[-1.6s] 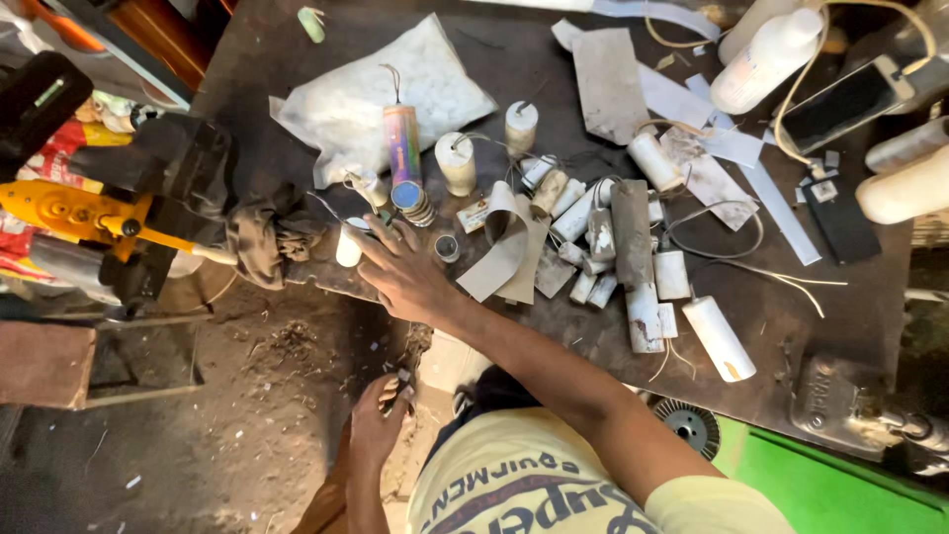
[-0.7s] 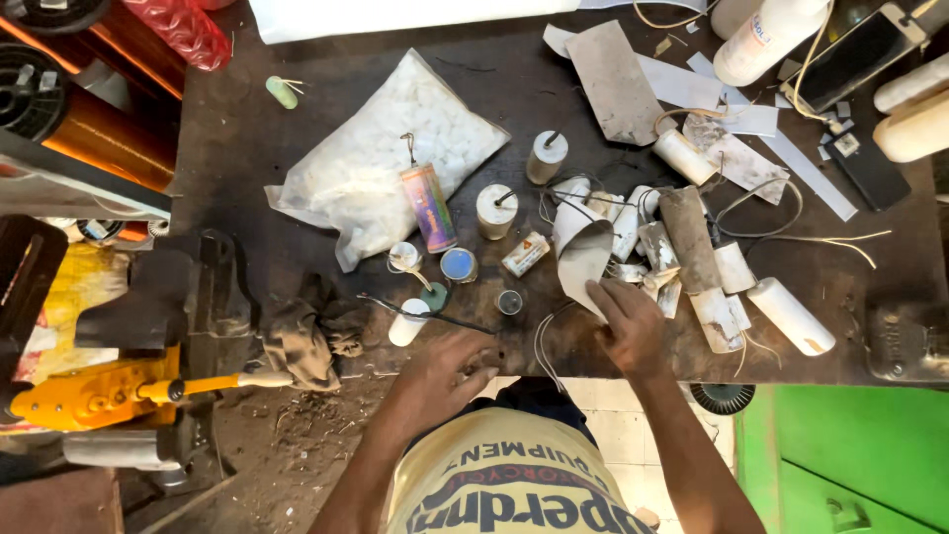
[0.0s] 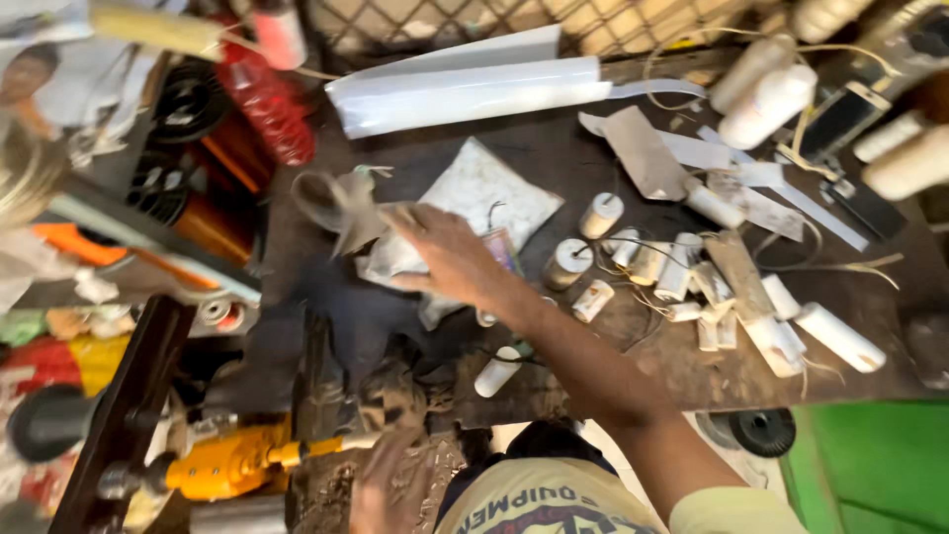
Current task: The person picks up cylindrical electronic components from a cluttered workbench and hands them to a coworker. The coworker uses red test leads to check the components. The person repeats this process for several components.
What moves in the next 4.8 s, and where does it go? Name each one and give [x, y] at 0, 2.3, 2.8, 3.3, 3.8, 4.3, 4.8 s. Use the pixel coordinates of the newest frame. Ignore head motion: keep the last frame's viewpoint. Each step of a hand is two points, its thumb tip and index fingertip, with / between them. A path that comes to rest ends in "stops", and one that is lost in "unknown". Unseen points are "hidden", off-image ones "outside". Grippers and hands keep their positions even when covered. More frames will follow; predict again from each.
curled grey paper strip: [338, 205] [311, 167] stops
stained paper piece: [759, 208] [767, 119] [600, 145] [635, 112] [267, 166] stops
long white paper strip: [691, 151] [691, 151] [567, 109] [598, 66] [258, 200] stops
small white capacitor with dark leads: [707, 335] [707, 335] [707, 335] [707, 335] [707, 335] [707, 335] [683, 319]
right hand: [401, 279]/[391, 208] [807, 131]/[809, 121] [636, 149]/[636, 117] [659, 103]/[644, 76] [405, 237]/[387, 187] [664, 416]/[674, 399] [655, 328]/[679, 313]

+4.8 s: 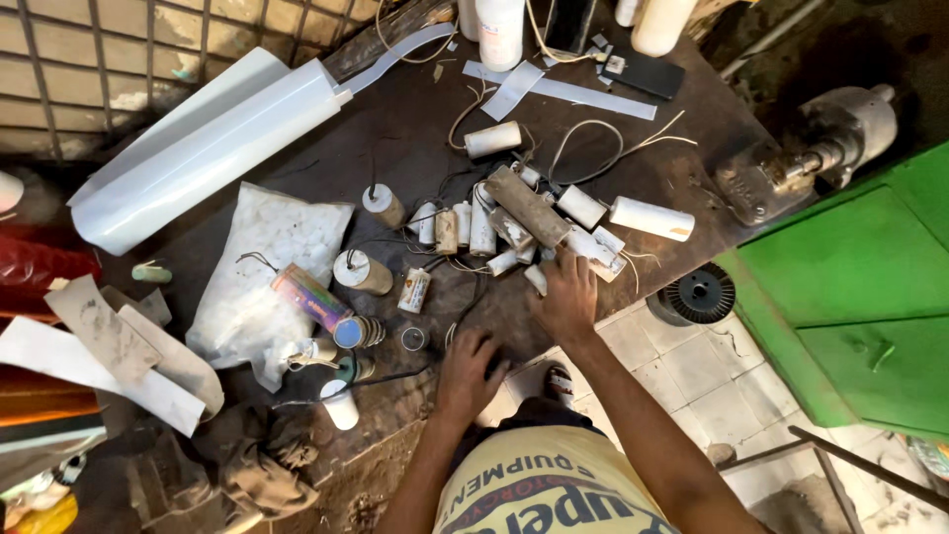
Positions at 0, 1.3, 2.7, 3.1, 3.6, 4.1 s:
small white capacitor with dark leads: [537, 279] hidden outside outside outside outside
left hand: [506, 362]/[499, 335] [540, 306]/[538, 293] [638, 487]/[615, 491] [667, 524]/[657, 515] [665, 500]/[667, 495] [655, 473]/[656, 463]
right hand: [531, 289]/[543, 263] [576, 351]/[574, 341] outside [671, 527]/[658, 516] outside [694, 523]/[696, 504]

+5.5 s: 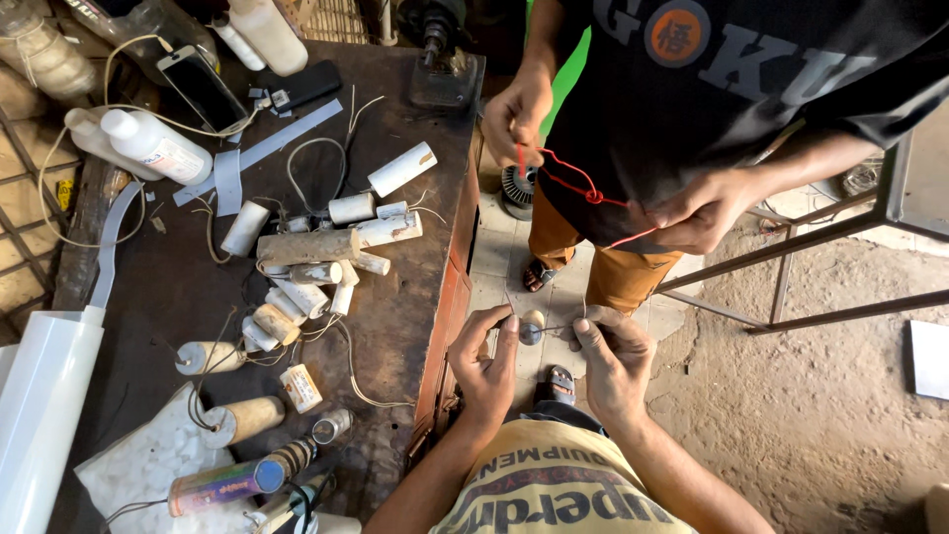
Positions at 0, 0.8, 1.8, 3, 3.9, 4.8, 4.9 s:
small white capacitor with dark leads: [532, 326] [547, 332] [569, 339] [573, 338] [563, 338] hidden hidden
left hand: [513, 319]/[511, 309] [533, 326]/[533, 313] [562, 331]/[566, 319] [563, 331]/[565, 319] [552, 331]/[552, 317] [633, 33]/[634, 12] [650, 12]/outside
right hand: [582, 325]/[584, 317] [600, 331]/[600, 322] [622, 339]/[622, 327] [628, 340]/[629, 329] [617, 338]/[617, 327] [612, 326]/[608, 323] [610, 324]/[607, 324]

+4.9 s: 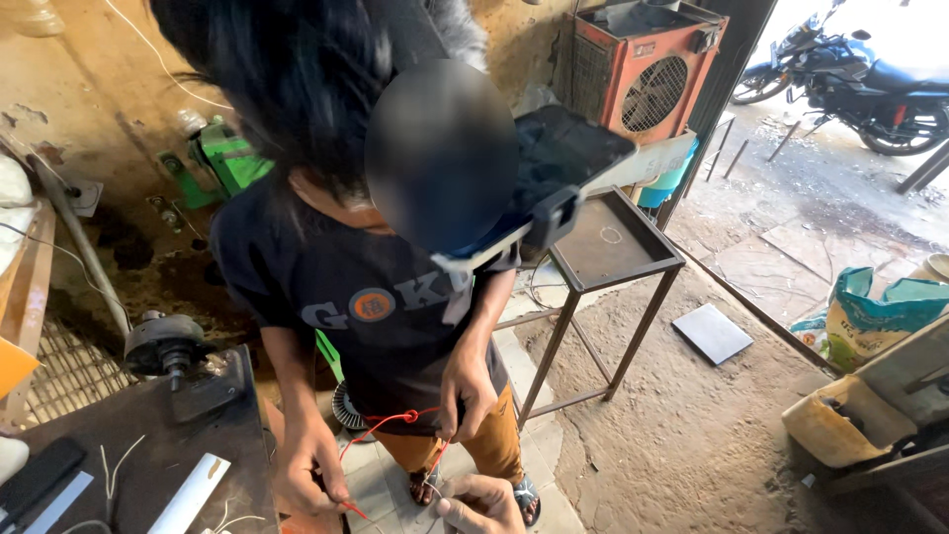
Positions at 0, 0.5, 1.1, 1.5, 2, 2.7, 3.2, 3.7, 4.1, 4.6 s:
small white capacitor with dark leads: hidden hidden outside outside [503, 481] hidden hidden hidden hidden [534, 248]
left hand: [305, 296]/[297, 286] [335, 416]/[327, 407] outside outside outside outside outside outside outside outside
right hand: [443, 505]/[442, 506] [440, 503]/[440, 502] outside outside [537, 494]/[527, 488] [507, 414]/[502, 404] outside outside outside outside

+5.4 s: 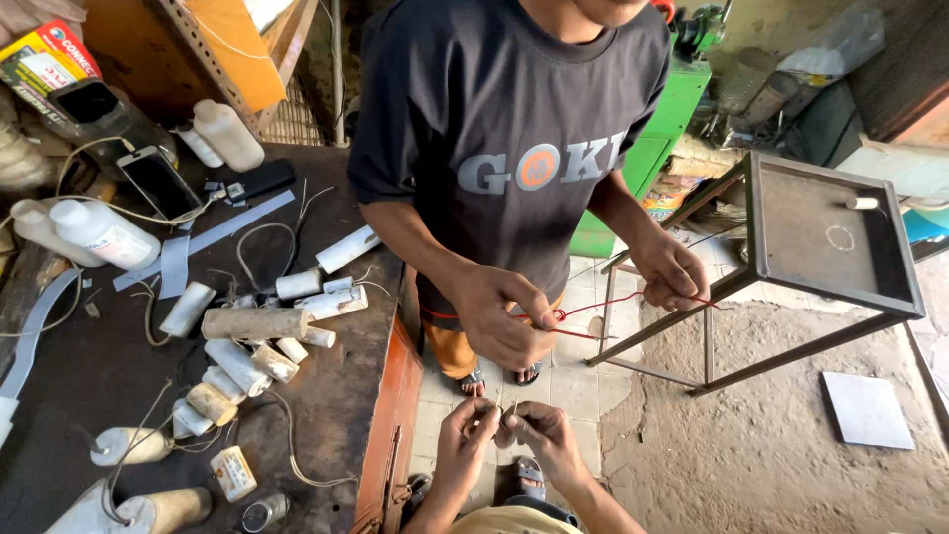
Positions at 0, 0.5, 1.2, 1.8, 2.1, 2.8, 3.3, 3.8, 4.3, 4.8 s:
small white capacitor with pale leads: [503, 432] [505, 412] [504, 374] [497, 367] [493, 368] [494, 373] [493, 373] [493, 378] [500, 386] [505, 390]
right hand: [510, 422]/[505, 431] [525, 417]/[514, 422] [538, 413]/[536, 410] [539, 406]/[537, 403] [539, 406]/[537, 401] [535, 405]/[533, 403] [532, 405]/[529, 404] [531, 407]/[526, 404] stops

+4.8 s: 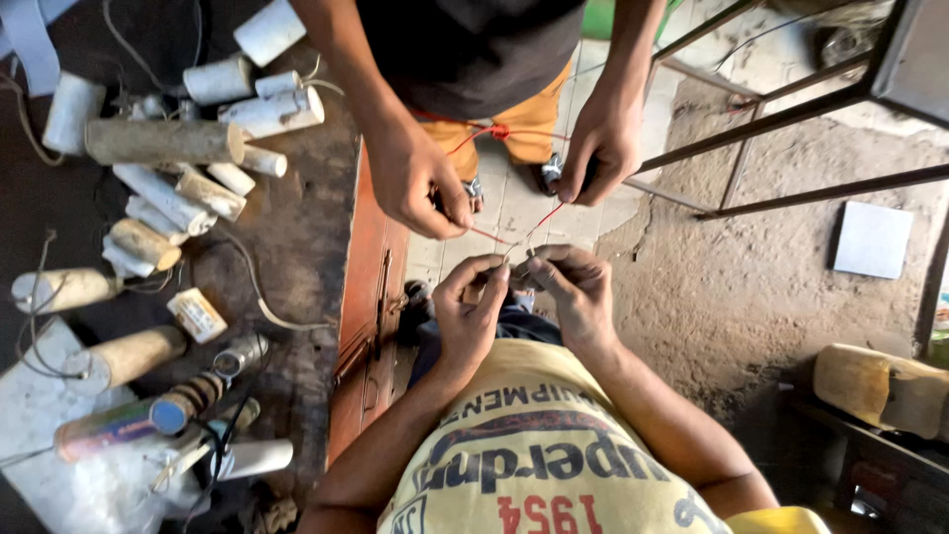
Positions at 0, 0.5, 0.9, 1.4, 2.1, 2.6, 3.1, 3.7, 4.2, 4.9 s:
small white capacitor with pale leads: [520, 271] [533, 289] [545, 305] [560, 325] [487, 322] outside outside outside stops
left hand: [502, 272]/[506, 266] [494, 252]/[493, 242] [514, 270]/[517, 261] [553, 322]/[562, 319] [463, 323]/[466, 312] outside outside outside/[915, 466] [164, 396]/[157, 369] [253, 235]/[236, 204]
right hand: [535, 267]/[530, 264] [544, 266]/[536, 270] [546, 279]/[540, 282] [575, 330]/[572, 322] [522, 313]/[517, 293] [389, 320]/[384, 304] [334, 314]/[323, 299] outside [274, 194]/[268, 173] [193, 142]/[219, 118]

